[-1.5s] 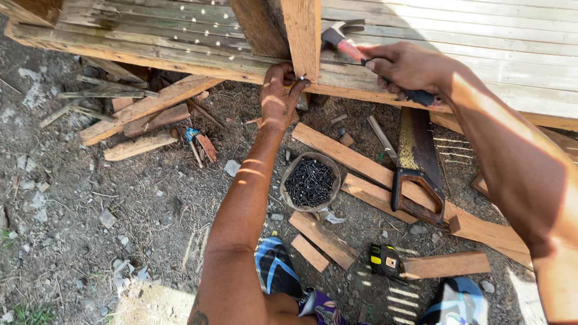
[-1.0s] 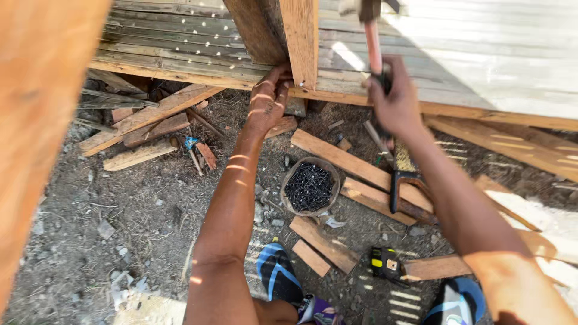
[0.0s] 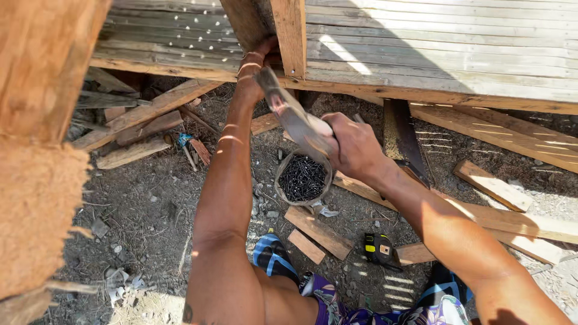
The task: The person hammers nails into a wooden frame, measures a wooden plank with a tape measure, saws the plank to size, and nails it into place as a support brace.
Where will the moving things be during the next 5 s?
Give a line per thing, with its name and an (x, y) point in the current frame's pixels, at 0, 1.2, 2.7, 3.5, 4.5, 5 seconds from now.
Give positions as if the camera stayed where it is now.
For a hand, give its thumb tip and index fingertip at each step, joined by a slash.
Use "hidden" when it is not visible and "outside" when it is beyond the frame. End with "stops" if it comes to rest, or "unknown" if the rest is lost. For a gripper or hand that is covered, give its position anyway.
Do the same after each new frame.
claw hammer with pink and black handle: (316, 126) (317, 128) (313, 130) (305, 131) (306, 123) (330, 102)
small dark nail: hidden hidden hidden (260, 97) (247, 99) (250, 96)
left hand: (271, 79)/(269, 47) (282, 174)/(287, 170) (257, 109)/(252, 101) (265, 96)/(257, 95) (251, 93)/(246, 79) (248, 90)/(222, 75)
right hand: (318, 124)/(324, 111) (319, 139)/(327, 145) (316, 137)/(315, 151) (306, 146)/(305, 154) (311, 138)/(305, 142) (327, 125)/(318, 129)

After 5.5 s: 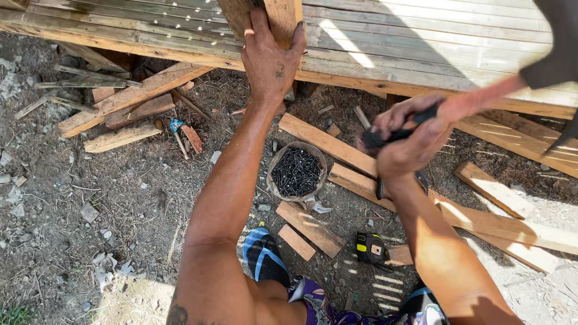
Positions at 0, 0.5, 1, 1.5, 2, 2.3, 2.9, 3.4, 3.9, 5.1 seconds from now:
claw hammer with pink and black handle: (470, 104) (347, 92) (363, 96) (364, 97) (367, 111) (405, 100) (337, 111) (339, 104) (327, 96) (444, 90)
small dark nail: hidden hidden hidden hidden hidden hidden (281, 69) (285, 63) (271, 64) (265, 65)
left hand: (301, 26)/(264, 6) (314, 24)/(282, 5) (306, 35)/(290, 22) (299, 72)/(297, 71) (308, 176)/(310, 177) (294, 158)/(294, 158) (280, 69)/(268, 70) (275, 64)/(267, 57) (264, 64)/(259, 57) (248, 59)/(218, 46)
right hand: (410, 118)/(391, 108) (352, 110)/(348, 119) (361, 101)/(358, 109) (359, 112)/(359, 123) (362, 117)/(360, 130) (392, 124)/(375, 116) (333, 129)/(332, 128) (330, 118)/(327, 112) (322, 113)/(316, 117) (392, 111)/(375, 97)

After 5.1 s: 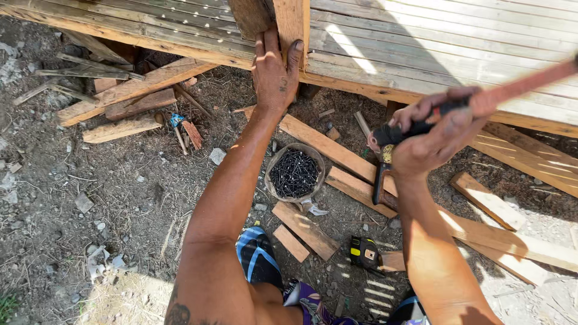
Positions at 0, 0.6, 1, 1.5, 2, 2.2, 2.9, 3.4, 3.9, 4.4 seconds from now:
claw hammer with pink and black handle: (492, 99) (363, 93) (361, 97) (355, 93) (385, 107) (397, 98) (529, 50) (437, 59) (577, 62) outside
left hand: (297, 42)/(269, 24) (299, 43)/(277, 23) (298, 46)/(275, 30) (295, 83)/(290, 86) (309, 162)/(313, 161) (313, 154)/(314, 152) (327, 129)/(329, 121) outside outside outside
right hand: (437, 111)/(419, 97) (359, 105)/(357, 106) (356, 111)/(350, 113) (351, 108)/(353, 108) (378, 120)/(375, 126) (393, 112)/(383, 118) (496, 67)/(469, 73) (450, 107)/(427, 83) outside/(507, 80) (576, 62)/(527, 69)

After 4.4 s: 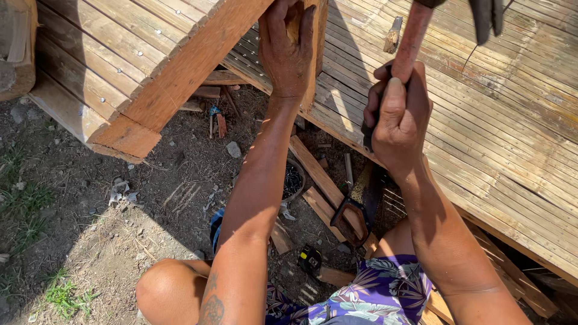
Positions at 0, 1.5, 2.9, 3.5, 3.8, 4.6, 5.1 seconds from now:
claw hammer with pink and black handle: (406, 52) (351, 153) (359, 49) (387, 44) (410, 49) (341, 54) (330, 80)
left hand: (310, 17)/outside (295, 152)/(294, 148) outside outside/(299, 6) (305, 29)/(268, 8) (303, 42)/(269, 23) (298, 51)/(279, 41)
right hand: (383, 75)/(371, 80) (349, 171)/(342, 172) (358, 74)/(350, 71) (368, 63)/(357, 63) (370, 56)/(356, 56) (335, 72)/(331, 80) (328, 91)/(324, 96)

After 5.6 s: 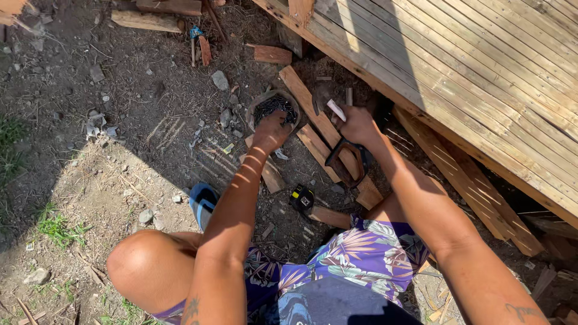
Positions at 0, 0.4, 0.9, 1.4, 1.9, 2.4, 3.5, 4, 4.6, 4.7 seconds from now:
claw hammer with pink and black handle: (339, 112) (329, 171) (335, 171) (354, 205) (343, 194) (344, 129) (302, 116) (334, 143) (272, 145) (242, 141)
hand saw with orange and black handle: (366, 135) (366, 135) (294, 134) (299, 129) (285, 137) (236, 83) (161, 72) (192, 57) (149, 73) (108, 67)
black and yellow tape measure: (302, 199) (302, 199) (302, 199) (302, 199) (265, 179) (237, 125) (190, 101) (213, 94) (170, 109) (135, 101)
plastic bag of black nails: (275, 112) (275, 112) (275, 112) (275, 112) (275, 112) (275, 112) hidden (324, 109) (260, 144) (226, 126)
long wooden plank: hidden (479, 299) (479, 299) (418, 248) (405, 239) (385, 176) (286, 92) (276, 103) stops
left hand: (291, 124)/(285, 113) (306, 177)/(307, 172) (293, 170)/(287, 169) (266, 185)/(290, 180) (275, 201)/(285, 182) (257, 152)/(260, 132) (230, 128)/(218, 119) (248, 127)/(238, 116) (216, 139)/(207, 135) (193, 134)/(182, 124)
right hand: (336, 121)/(339, 117) (324, 177)/(329, 162) (330, 178)/(335, 174) (344, 205)/(352, 188) (328, 190)/(343, 200) (328, 129)/(338, 114) (297, 119)/(300, 110) (324, 134)/(331, 120) (268, 150)/(268, 147) (235, 147)/(243, 143)

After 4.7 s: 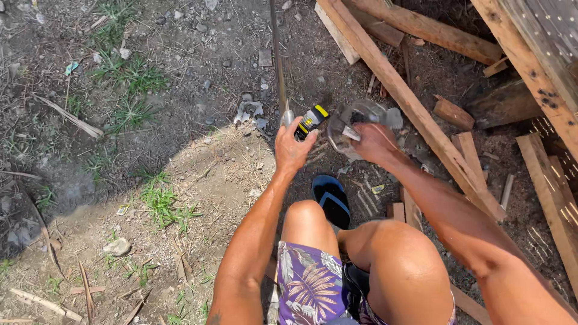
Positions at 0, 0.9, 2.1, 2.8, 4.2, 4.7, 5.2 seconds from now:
claw hammer with pink and black handle: (358, 137) (224, 26) outside outside outside stops
hand saw with orange and black handle: (280, 72) outside outside outside outside stops
black and yellow tape measure: (311, 121) outside outside outside outside outside outside
plastic bag of black nails: (359, 128) outside outside outside stops
left hand: (316, 133)/(300, 118) outside outside outside outside outside outside
right hand: (350, 145)/(356, 139) (223, 33)/(226, 27) outside outside outside outside outside

